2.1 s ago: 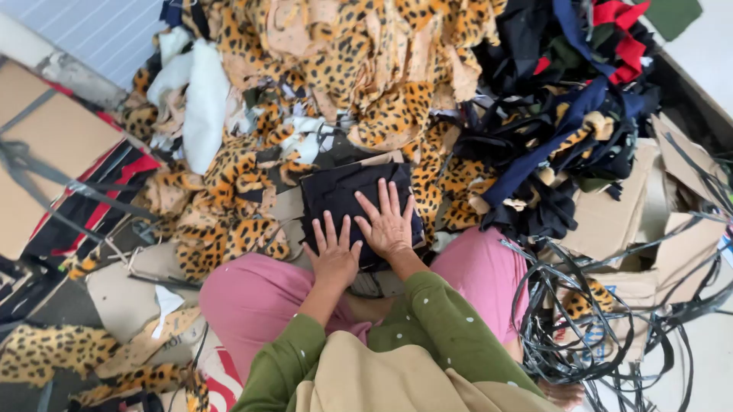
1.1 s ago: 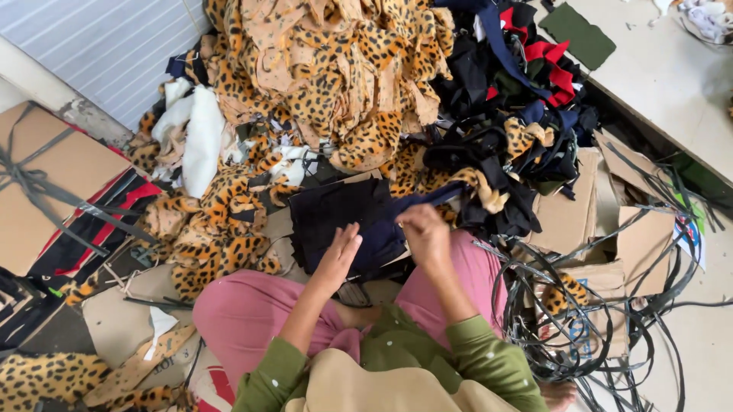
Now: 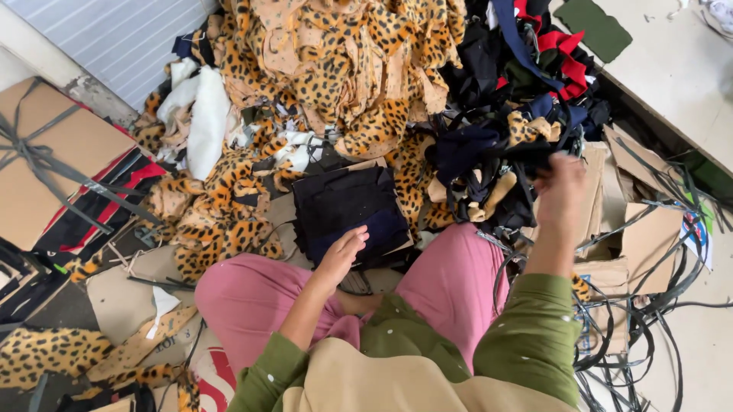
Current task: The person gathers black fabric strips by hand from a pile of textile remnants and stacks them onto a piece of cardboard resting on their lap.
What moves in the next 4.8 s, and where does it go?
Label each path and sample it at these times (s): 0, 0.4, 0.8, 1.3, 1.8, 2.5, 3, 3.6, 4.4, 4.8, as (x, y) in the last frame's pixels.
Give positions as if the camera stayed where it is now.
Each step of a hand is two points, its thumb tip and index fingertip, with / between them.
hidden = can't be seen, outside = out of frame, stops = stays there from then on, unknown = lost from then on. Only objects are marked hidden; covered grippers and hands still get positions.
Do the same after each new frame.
black fabric piece with white specks: (534, 158) (382, 230) (350, 268) (342, 252) (353, 243) (352, 243) (326, 240) (339, 220) (330, 242) (351, 226)
left hand: (361, 236)/(365, 226) (360, 236)/(372, 233) (341, 263)/(347, 243) (296, 257)/(295, 236) (302, 255)/(300, 238) (289, 242)/(286, 224) (319, 246)/(320, 233) (314, 245)/(322, 237) (315, 253)/(318, 245) (323, 250)/(322, 243)
right hand: (550, 156)/(552, 162) (381, 250)/(380, 242) (361, 244)/(348, 232) (386, 247)/(380, 243) (396, 218)/(396, 213) (381, 242)/(371, 229) (335, 247)/(327, 224) (345, 231)/(350, 217) (341, 262)/(330, 267) (368, 212)/(369, 211)

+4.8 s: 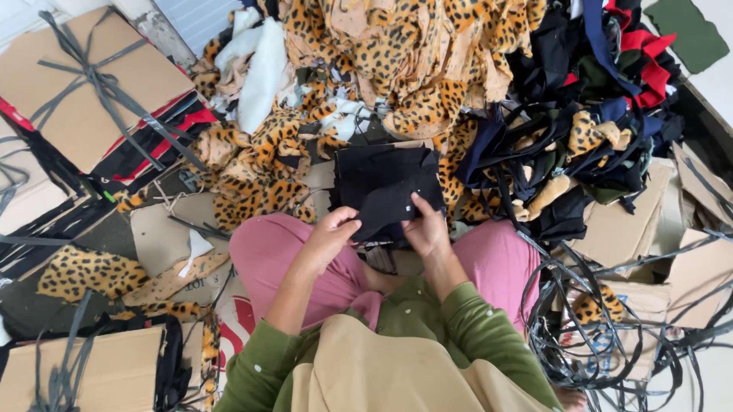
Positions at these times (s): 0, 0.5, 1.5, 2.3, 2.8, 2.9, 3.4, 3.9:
black fabric piece with white specks: (392, 204) (393, 219) (386, 210) (386, 210) (386, 210) (386, 210) (386, 210) hidden
black fabric piece with white specks: hidden hidden hidden hidden (550, 216) (552, 216) (464, 220) (400, 215)
left hand: (361, 223)/(360, 216) (355, 232)/(351, 220) (375, 210)/(361, 186) (383, 213)/(372, 191) (465, 220)/(460, 192) (472, 221)/(466, 192) (456, 218)/(449, 205) (388, 197)/(388, 184)
right hand: (411, 193)/(411, 192) (429, 207)/(438, 192) (384, 207)/(385, 182) (389, 197)/(392, 172) (560, 202)/(588, 200) (564, 203)/(583, 205) (438, 238)/(439, 232) (416, 211)/(409, 217)

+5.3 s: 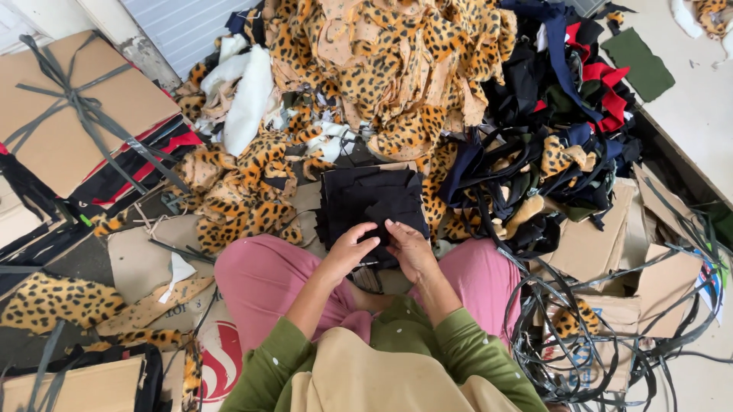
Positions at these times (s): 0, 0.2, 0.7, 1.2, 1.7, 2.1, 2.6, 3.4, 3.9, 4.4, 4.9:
black fabric piece with white specks: (384, 227) (381, 233) (372, 228) (379, 227) (368, 220) (366, 225) (376, 228) stops
left hand: (380, 238)/(376, 222) (380, 231)/(374, 212) (367, 214)/(360, 209) (377, 209)/(374, 199) (340, 213)/(342, 203) (334, 215)/(338, 204) (370, 223)/(358, 206) (337, 224)/(324, 212) (328, 225)/(318, 216) (320, 225)/(315, 220) (323, 223)/(318, 217)
right hand: (385, 221)/(388, 225) (387, 210)/(389, 218) (379, 213)/(376, 217) (398, 193)/(399, 202) (386, 189)/(389, 193) (388, 197)/(392, 191) (376, 193)/(381, 176) (424, 225)/(427, 229) (421, 222)/(423, 229) (434, 214)/(426, 227) (420, 216)/(420, 222)

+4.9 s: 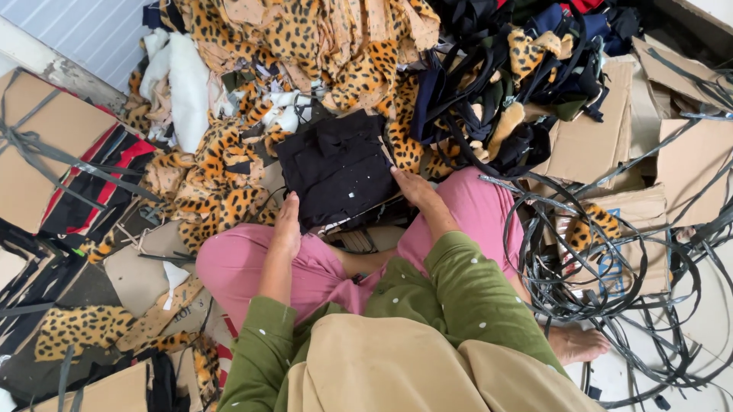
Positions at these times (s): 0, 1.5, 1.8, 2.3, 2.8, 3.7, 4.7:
square cardboard sheet: (589, 132) (589, 132) (589, 132) (589, 132) (573, 143) (348, 171) (337, 164)
left hand: (294, 197)/(292, 193) (310, 198)/(298, 190) (319, 201)/(302, 188) (510, 178)/(503, 145) (522, 190)/(518, 163) (270, 192)/(275, 185) (337, 196)/(324, 178)
right hand: (392, 163)/(400, 171) (384, 177)/(397, 175) (396, 175)/(404, 171) (540, 159)/(560, 137) (573, 164)/(587, 164) (407, 161)/(409, 162) (332, 186)/(327, 163)

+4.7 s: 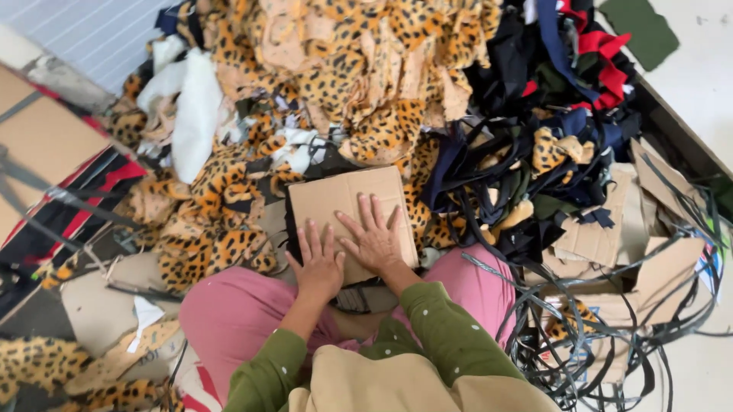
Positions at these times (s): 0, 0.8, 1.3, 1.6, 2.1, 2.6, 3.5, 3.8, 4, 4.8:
long black fabric strip: hidden hidden (511, 241) (524, 239) (421, 260) (385, 269) (359, 262) (350, 262) (351, 258) (332, 307)
left hand: (342, 252)/(330, 227) (337, 239)/(324, 214) (330, 267)/(314, 240) (352, 265)/(339, 237) (387, 265)/(387, 248) (332, 300)/(343, 286) (326, 303)/(324, 277) (323, 312)/(325, 293) (331, 328)/(334, 306) (311, 338)/(316, 313)
right hand: (338, 240)/(337, 213) (356, 219)/(356, 206) (458, 202)/(462, 200) (525, 240)/(545, 238) (400, 273)/(397, 267) (406, 254)/(376, 260) (339, 300)/(334, 292) (332, 306)/(326, 300) (348, 262)/(341, 277) (295, 351)/(301, 353)

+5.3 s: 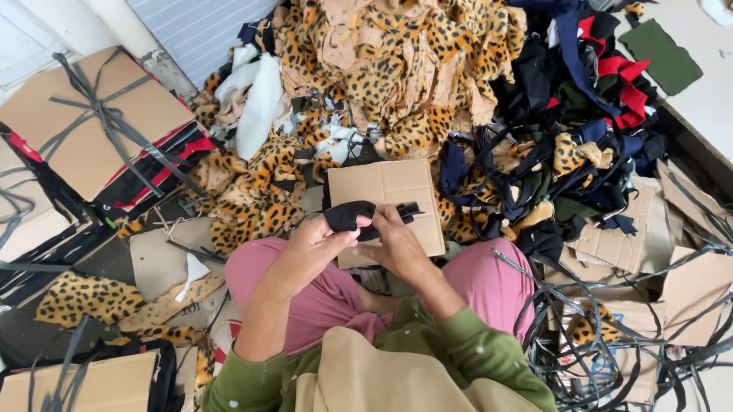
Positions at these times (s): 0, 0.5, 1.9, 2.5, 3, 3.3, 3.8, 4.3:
long black fabric strip: (364, 217) (371, 215) (370, 174) (376, 204) (365, 186) (366, 188) (375, 202) (375, 202)
left hand: (356, 238)/(366, 221) (330, 235)/(323, 226) (356, 250)/(355, 239) (376, 248)/(369, 221) (373, 234)/(364, 207) (372, 239)/(362, 212) (373, 237)/(360, 210) (369, 245)/(356, 217)
right hand: (357, 257)/(361, 217) (369, 231)/(370, 237) (379, 190)/(391, 183) (395, 250)/(402, 232) (369, 212)/(371, 186) (367, 217)/(371, 193) (383, 213)/(388, 189) (378, 225)/(387, 199)

